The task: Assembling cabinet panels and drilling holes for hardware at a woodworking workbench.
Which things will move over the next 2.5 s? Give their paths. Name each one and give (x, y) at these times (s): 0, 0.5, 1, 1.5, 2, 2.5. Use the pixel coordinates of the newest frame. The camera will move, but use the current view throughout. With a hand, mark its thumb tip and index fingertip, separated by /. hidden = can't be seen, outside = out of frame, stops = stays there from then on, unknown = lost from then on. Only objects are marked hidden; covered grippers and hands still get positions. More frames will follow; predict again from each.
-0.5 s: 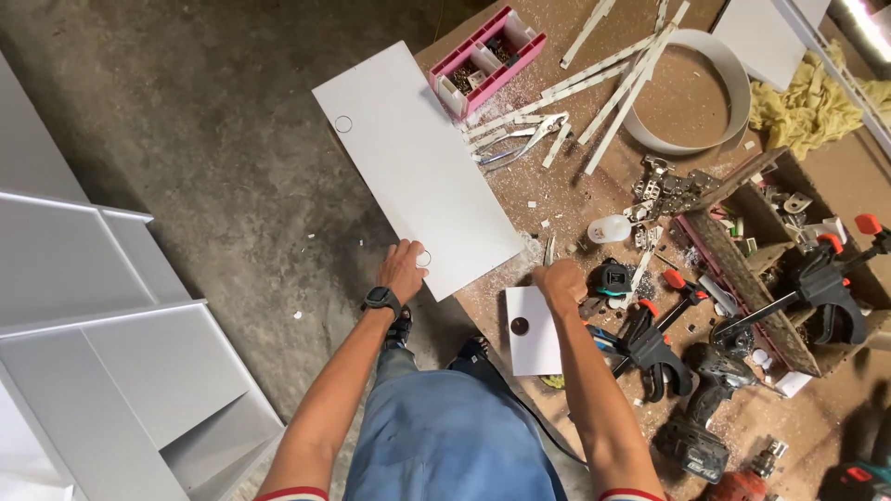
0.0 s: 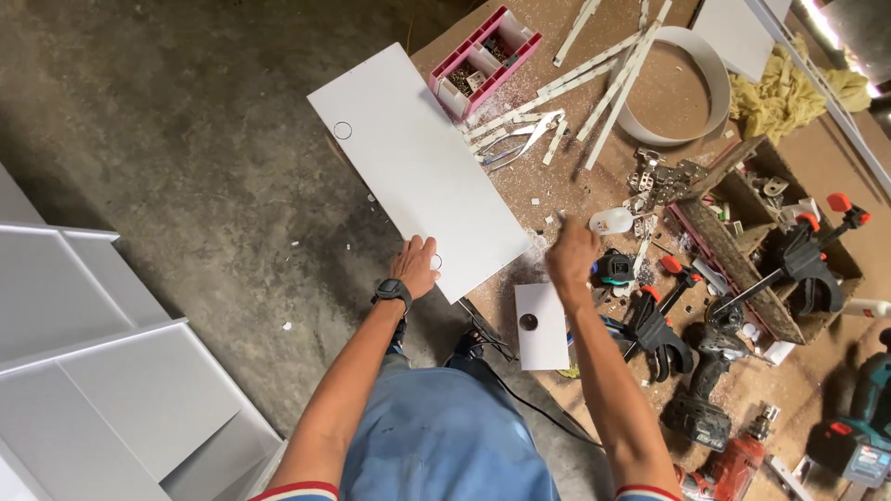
slim metal utility knife: (562, 223) (448, 275) (446, 277) (450, 275) stops
right hand: (561, 234)/(556, 225) (453, 284)/(457, 286) (447, 278)/(451, 280) stops

